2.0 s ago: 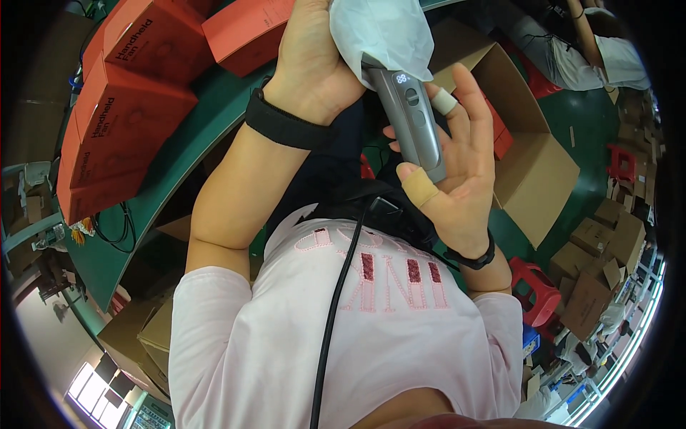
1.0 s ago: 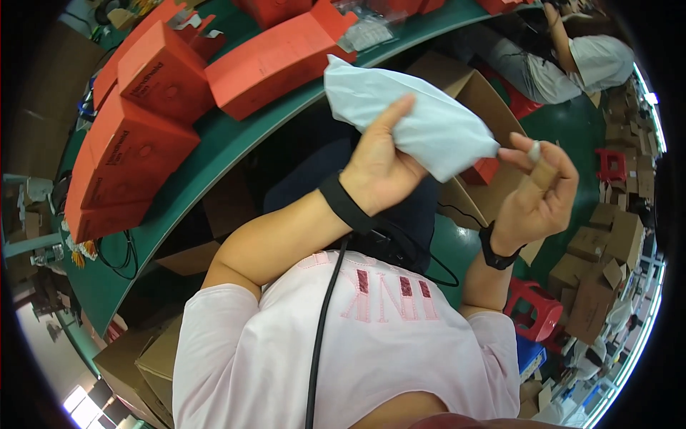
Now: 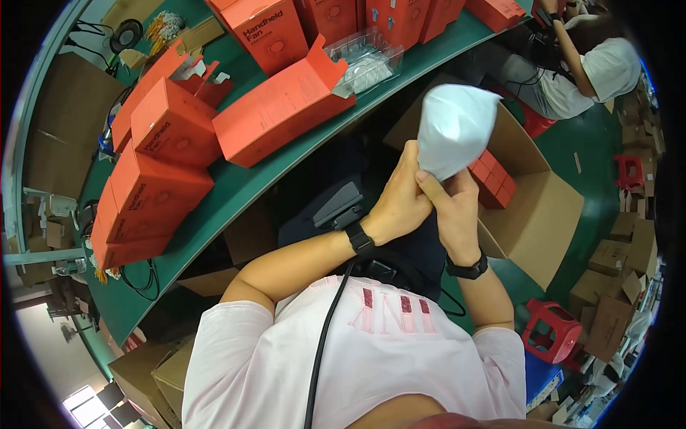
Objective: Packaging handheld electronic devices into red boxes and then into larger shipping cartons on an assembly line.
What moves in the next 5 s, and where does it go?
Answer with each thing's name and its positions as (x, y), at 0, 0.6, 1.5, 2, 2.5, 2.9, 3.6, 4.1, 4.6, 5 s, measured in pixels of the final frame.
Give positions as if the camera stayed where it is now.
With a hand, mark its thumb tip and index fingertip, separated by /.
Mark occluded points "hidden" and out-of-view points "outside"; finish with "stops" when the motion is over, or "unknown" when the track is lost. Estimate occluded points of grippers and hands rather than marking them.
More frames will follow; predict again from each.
gray handheld fan in white bag: (452, 131) (387, 29) (351, 55) (351, 73) (352, 67) (363, 67) (346, 71) (285, 100) (284, 107) (291, 119)
red handheld fan box: (281, 109) (276, 102) (263, 110) (265, 114) (265, 111) (272, 107) (285, 104) (308, 115) (297, 112) (297, 122)
clear plastic tray: (367, 62) (367, 62) (367, 62) (367, 62) (366, 69) (375, 68) (356, 83) (280, 108) (273, 125) (284, 133)
left hand: (432, 181)/(430, 147) (342, 86)/(307, 43) (322, 91)/(291, 32) (320, 99)/(326, 56) (346, 95)/(335, 72) (351, 104)/(334, 58) (333, 115)/(312, 50) (325, 141)/(250, 53) (321, 157)/(247, 54) (336, 172)/(252, 72)
right hand: (419, 176)/(427, 147) (429, 44)/(417, 12) (397, 48)/(383, 35) (392, 56)/(361, 45) (383, 50)/(370, 37) (391, 44)/(403, 47) (349, 62)/(349, 80) (362, 122)/(351, 69) (339, 73)/(324, 56) (336, 101)/(360, 92)

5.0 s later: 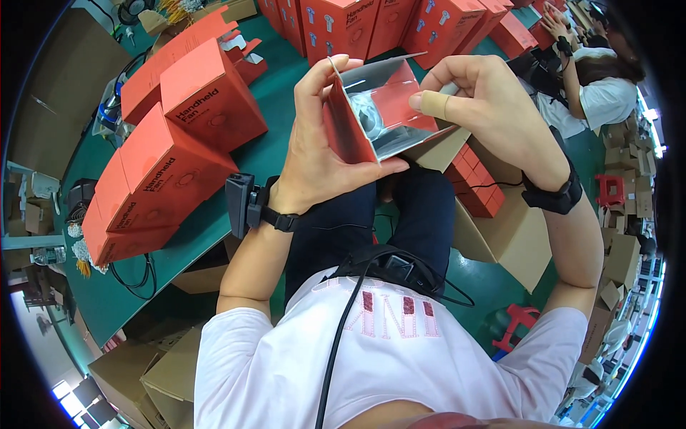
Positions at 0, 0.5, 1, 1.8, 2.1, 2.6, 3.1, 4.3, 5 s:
gray handheld fan in white bag: (367, 114) (381, 95) (378, 82) (396, 69) hidden hidden hidden hidden hidden
red handheld fan box: (377, 118) (401, 115) (394, 107) (392, 92) (393, 90) (392, 94) (393, 85) (410, 152) (321, 36)
clear plastic tray: (386, 127) (401, 99) (388, 91) (409, 61) (406, 48) (414, 62) hidden hidden hidden
left hand: (399, 171)/(340, 57) (402, 159)/(348, 53) (410, 135)/(347, 47) (388, 91)/(377, 37) (389, 63)/(360, 9) (402, 56)/(387, 26) (414, 130)/(394, 50) (338, 82)/(387, 98) (347, 181)/(370, 182)
right hand: (420, 107)/(430, 102) (439, 74)/(429, 89) (446, 62)/(430, 62) (444, 100)/(440, 77) (451, 67)/(437, 49) (450, 93)/(436, 76) (398, 85)/(406, 48) (432, 200)/(431, 159) (367, 32)/outside

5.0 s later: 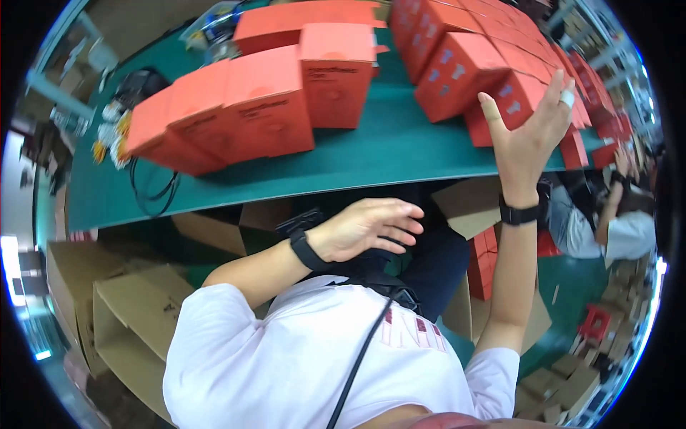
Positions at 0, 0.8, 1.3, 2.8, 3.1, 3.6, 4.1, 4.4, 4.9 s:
red handheld fan box: (337, 75) (386, 147) (427, 137) (450, 139) (456, 140) (459, 143) (465, 144) (445, 124) (442, 121)
left hand: (404, 204)/(418, 215) (393, 150)/(393, 117) (434, 180)/(396, 99) (452, 185)/(438, 107) (452, 184)/(439, 108) (452, 184)/(443, 107) (454, 182)/(445, 106) (450, 169)/(426, 88) (445, 162)/(415, 83)
right hand: (479, 94)/(550, 68) (430, 245)/(465, 195) (496, 160)/(496, 132) (486, 116)/(488, 133) (477, 121)/(490, 131) (486, 125)/(498, 133) (479, 135)/(492, 142) (489, 99)/(496, 118) (490, 128)/(475, 111)

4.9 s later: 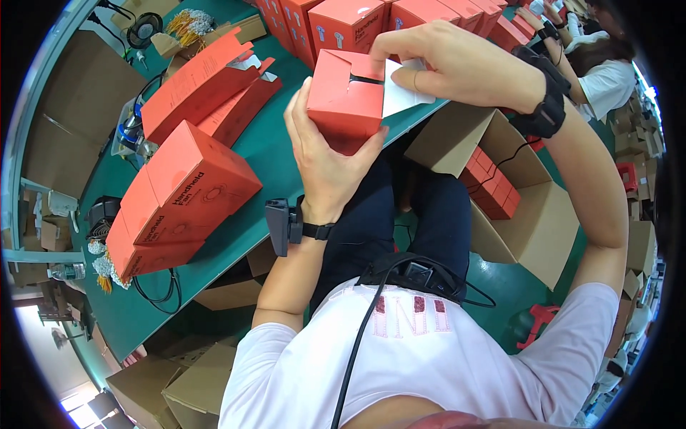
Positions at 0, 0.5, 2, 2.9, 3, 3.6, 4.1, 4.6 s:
red handheld fan box: (347, 99) (333, 101) (332, 120) (312, 122) (312, 124) (303, 137) (313, 129) (303, 142)
left hand: (381, 130)/(306, 79) (353, 122)/(313, 39) (369, 156)/(373, 82) (347, 146)/(326, 87) (346, 151)/(326, 89) (365, 146)/(348, 93) (372, 129)/(351, 56) (360, 135)/(358, 84)
right hand: (398, 75)/(374, 68) (372, 69)/(355, 44) (386, 135)/(375, 127) (360, 130)/(351, 112) (360, 133)/(356, 116) (346, 130)/(351, 134) (360, 120)/(367, 132) (347, 118)/(353, 130)

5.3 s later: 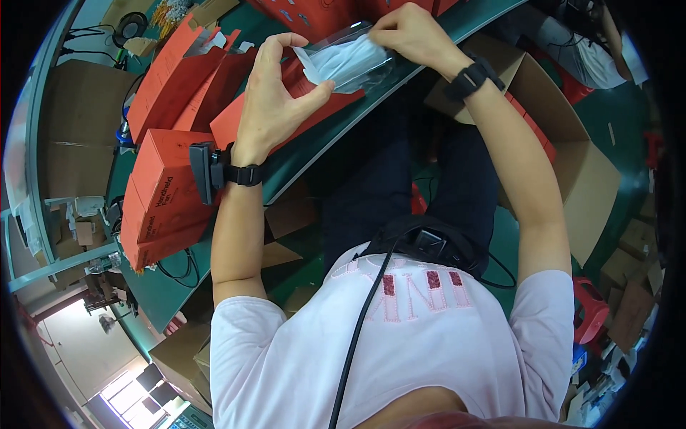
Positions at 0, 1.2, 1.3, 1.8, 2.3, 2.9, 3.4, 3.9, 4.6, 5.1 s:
gray handheld fan in white bag: (341, 60) (340, 32) (331, 26) (363, 28) (354, 19) (432, 12) (424, 104) (436, 131) (395, 134) (398, 101)
left hand: (327, 85)/(301, 43) (350, 85)/(318, 30) (350, 86)/(318, 29) (353, 89)/(315, 22) (353, 88)/(314, 19) (354, 84)/(294, 1) (316, 126)/(367, 114) (318, 126)/(357, 111) (313, 106)/(351, 76) (231, 81)/(268, 65)
right hand: (370, 37)/(371, 36) (348, 2)/outside (315, 26)/(330, 3) (353, 1)/(364, 2) (331, 4)/outside outside unknown

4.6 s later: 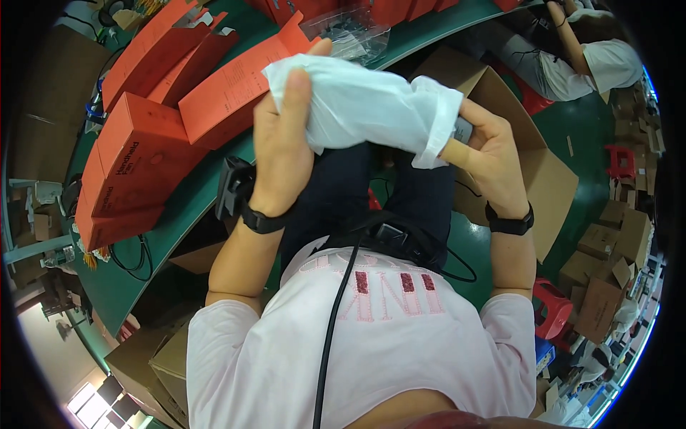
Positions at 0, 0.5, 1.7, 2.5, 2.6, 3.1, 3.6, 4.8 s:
gray handheld fan in white bag: (370, 107) (378, 72) (372, 103) (385, 111) (383, 115) (399, 68) (400, 107) (470, 134)
left hand: (299, 71)/(333, 55) (226, 40)/(259, 36) (284, 28)/(323, 17) (292, 0)/outside outside (417, 112)/(353, 44) (394, 77)/(421, 82) (463, 162)/(462, 126)
right hand: (431, 145)/(420, 98) (464, 152)/(466, 96) (402, 143)/(399, 103) (400, 164)/(422, 97) (396, 166)/(420, 99) (434, 111)/(445, 64) (465, 118)/(451, 109) (451, 169)/(449, 135)

